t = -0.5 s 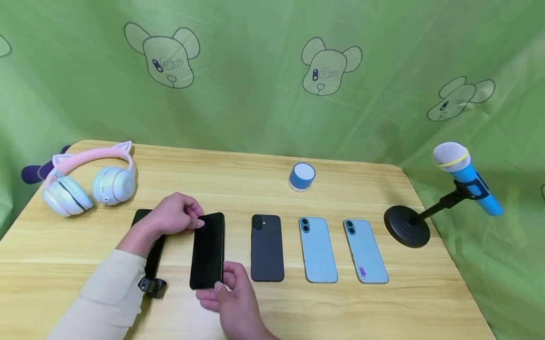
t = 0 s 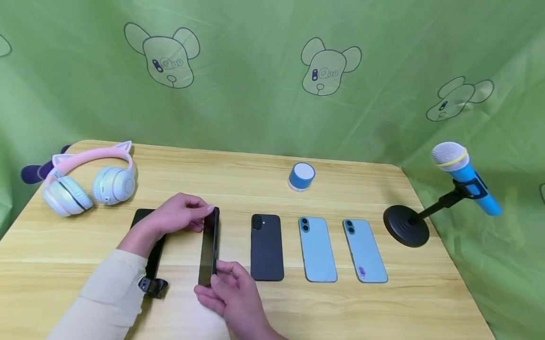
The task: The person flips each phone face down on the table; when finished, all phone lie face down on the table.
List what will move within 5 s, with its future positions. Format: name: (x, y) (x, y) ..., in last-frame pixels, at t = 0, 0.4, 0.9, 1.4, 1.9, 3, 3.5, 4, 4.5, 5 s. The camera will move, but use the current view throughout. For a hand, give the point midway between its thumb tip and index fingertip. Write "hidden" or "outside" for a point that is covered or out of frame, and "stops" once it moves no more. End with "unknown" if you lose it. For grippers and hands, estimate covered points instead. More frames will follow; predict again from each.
left hand: (226, 212) (224, 213) (221, 211) (221, 210) (223, 214) (217, 217) (217, 218) (202, 206) (181, 208) (164, 207)
right hand: (226, 271) (221, 271) (234, 265) (229, 265) (227, 266) (226, 266) (228, 265) (199, 281) (165, 291) (159, 282)

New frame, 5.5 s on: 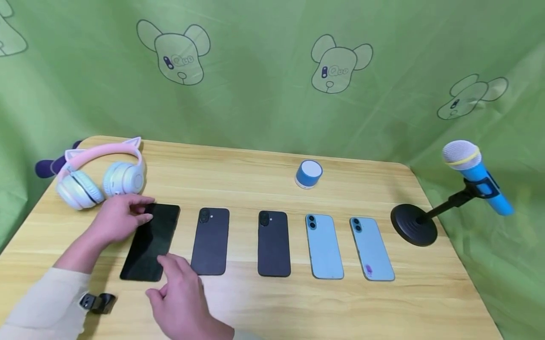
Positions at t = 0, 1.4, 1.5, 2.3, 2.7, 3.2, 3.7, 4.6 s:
large black phone with round camera module: (152, 241) (148, 246) (147, 246) (145, 247) (143, 244) (136, 233) (136, 232) (133, 236)
left hand: (169, 207) (152, 233) (152, 233) (154, 231) (156, 226) (154, 218) unknown
right hand: (168, 270) (176, 241) (177, 241) (173, 240) (165, 238) (153, 234) (160, 233) (168, 232)

